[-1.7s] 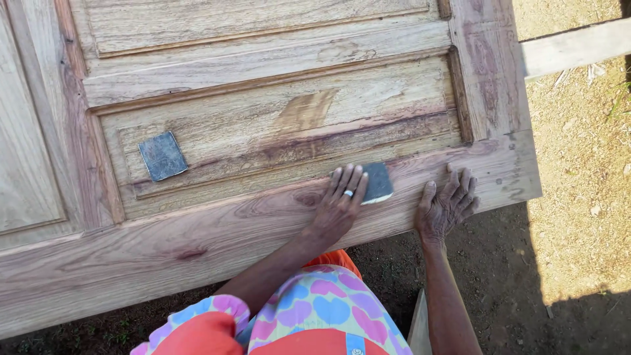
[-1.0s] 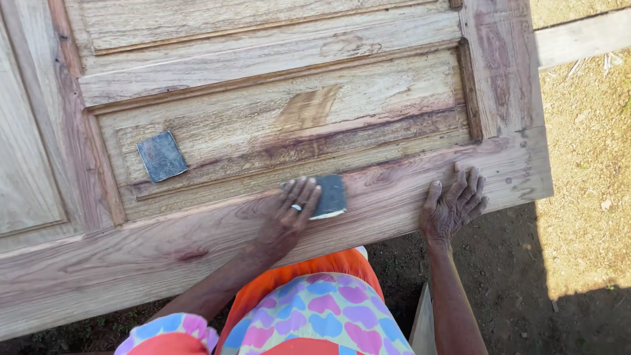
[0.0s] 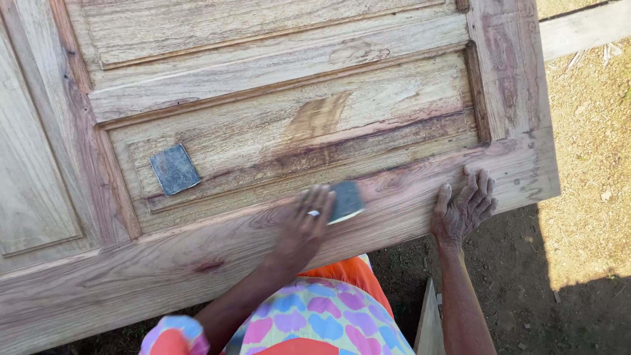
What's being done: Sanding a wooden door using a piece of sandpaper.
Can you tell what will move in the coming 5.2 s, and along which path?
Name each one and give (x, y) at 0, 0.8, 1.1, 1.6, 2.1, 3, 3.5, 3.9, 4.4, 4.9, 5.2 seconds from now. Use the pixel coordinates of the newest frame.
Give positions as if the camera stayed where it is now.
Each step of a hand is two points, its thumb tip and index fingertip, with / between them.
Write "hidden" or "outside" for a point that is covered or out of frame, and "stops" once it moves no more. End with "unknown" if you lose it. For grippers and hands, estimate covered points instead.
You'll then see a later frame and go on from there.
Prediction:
dark gray folded sandpaper: (340, 202) (399, 182) (435, 173) (353, 211) (431, 171) (374, 191) (444, 167) (437, 173) (421, 174) (468, 158) (425, 175)
left hand: (315, 217)/(328, 192) (384, 197)/(392, 171) (417, 186)/(425, 162) (335, 230)/(347, 205) (413, 185)/(425, 159) (351, 208)/(367, 185) (427, 182)/(438, 157) (417, 184)/(428, 161) (406, 191)/(415, 165) (452, 173)/(461, 149) (403, 187)/(415, 165)
right hand: (445, 187)/(471, 171) (443, 185)/(469, 170) (444, 185)/(469, 169) (444, 186)/(469, 168) (450, 186)/(469, 168) (499, 159)/(529, 148) stops

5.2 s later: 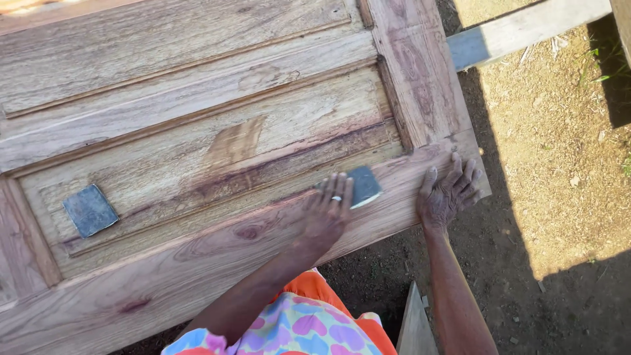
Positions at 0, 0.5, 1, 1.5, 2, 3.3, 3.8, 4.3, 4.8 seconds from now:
dark gray folded sandpaper: (358, 187) (384, 178) (359, 190) (365, 182) (355, 189) (278, 219) (369, 183) (295, 209) (370, 184)
left hand: (338, 200)/(346, 178) (370, 195)/(377, 169) (341, 206)/(351, 180) (351, 201)/(356, 173) (335, 202)/(347, 178) (258, 238)/(267, 210) (352, 199)/(361, 173) (272, 225)/(285, 200) (352, 198)/(365, 174)

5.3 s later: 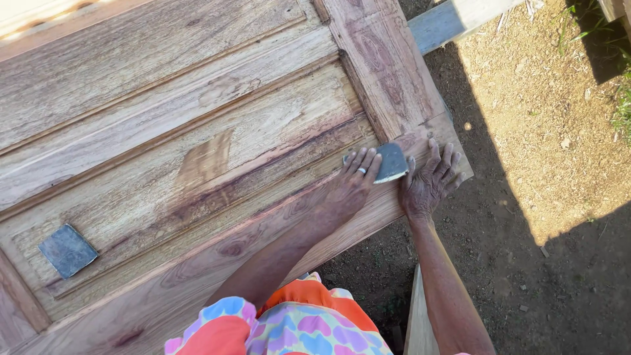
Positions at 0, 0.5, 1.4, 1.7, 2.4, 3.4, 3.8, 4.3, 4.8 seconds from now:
dark gray folded sandpaper: (385, 164) (338, 200) (275, 219) (338, 186) (280, 240) (120, 270) (345, 192) (173, 273) (268, 225)
left hand: (362, 178)/(376, 156) (317, 217)/(331, 190) (256, 242)/(262, 212) (321, 204)/(328, 176) (260, 268)/(269, 235) (145, 289)/(114, 270) (337, 210)/(336, 184) (165, 303)/(151, 276) (258, 244)/(259, 216)
right hand: (410, 163)/(434, 144) (411, 161)/(438, 144) (417, 159)/(446, 144) (419, 159)/(447, 144) (418, 160)/(444, 144) (421, 154)/(448, 139) (422, 154)/(450, 140) (423, 153)/(451, 137) (423, 159)/(451, 145)

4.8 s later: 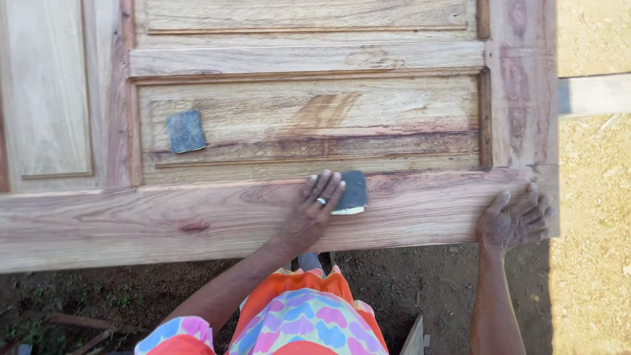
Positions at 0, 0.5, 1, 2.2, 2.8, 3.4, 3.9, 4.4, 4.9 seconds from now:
dark gray folded sandpaper: (344, 193) (450, 188) (272, 211) (319, 218) (445, 195) (445, 212) (485, 179) (498, 172) (501, 178)
left hand: (327, 207)/(341, 182) (428, 197)/(451, 177) (253, 215)/(274, 193) (292, 222)/(323, 204) (419, 198)/(446, 184) (418, 222)/(445, 201) (459, 185)/(486, 167) (475, 182)/(500, 161) (476, 185)/(500, 165)
right hand: (503, 192)/(537, 188) (501, 194)/(534, 188) (499, 193)/(532, 187) (500, 191)/(533, 184) (509, 196)/(532, 184) (512, 197)/(533, 184) (522, 202)/(541, 189) stops

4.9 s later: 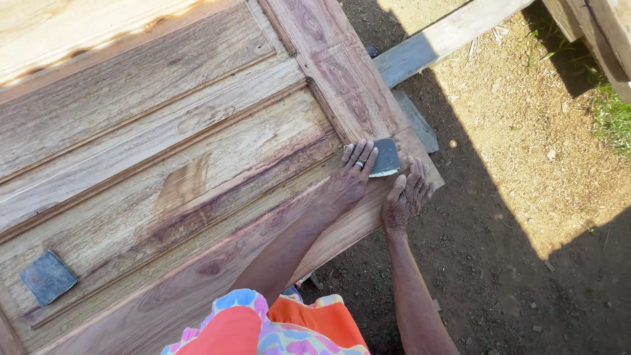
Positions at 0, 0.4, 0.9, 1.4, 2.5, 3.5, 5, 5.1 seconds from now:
dark gray folded sandpaper: (380, 159) (374, 168) (372, 171) (364, 181) (363, 176) (316, 203) (123, 309) (93, 323)
left hand: (364, 174)/(374, 148) (358, 182)/(369, 159) (355, 187)/(365, 163) (346, 194)/(361, 169) (348, 191)/(358, 166) (314, 225)/(309, 197) outside outside
right hand: (404, 176)/(414, 158) (403, 177)/(412, 158) (403, 175)/(413, 157) (400, 175)/(410, 158) (399, 176)/(409, 157) (397, 173)/(414, 156) (120, 324)/(106, 288) (93, 340)/(72, 305)

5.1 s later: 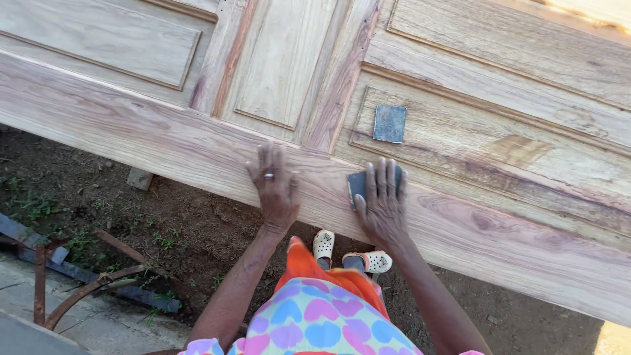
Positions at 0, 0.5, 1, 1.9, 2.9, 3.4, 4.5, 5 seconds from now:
dark gray folded sandpaper: (373, 186) (492, 234) (403, 193) (464, 231) (467, 218) (412, 200) (564, 262) (405, 200)
left hand: (296, 172)/(278, 146) (329, 157)/(327, 150) (237, 261)/(231, 265) (328, 155)/(322, 148) (255, 261)/(244, 272) (199, 233)/(194, 227) outside (233, 159)/(197, 127)
right hand: (359, 196)/(375, 164) (481, 239)/(507, 216) (385, 196)/(412, 170) (445, 235)/(474, 213) (444, 218)/(465, 196) (386, 200)/(406, 180) (552, 261)/(582, 249) (382, 204)/(400, 181)

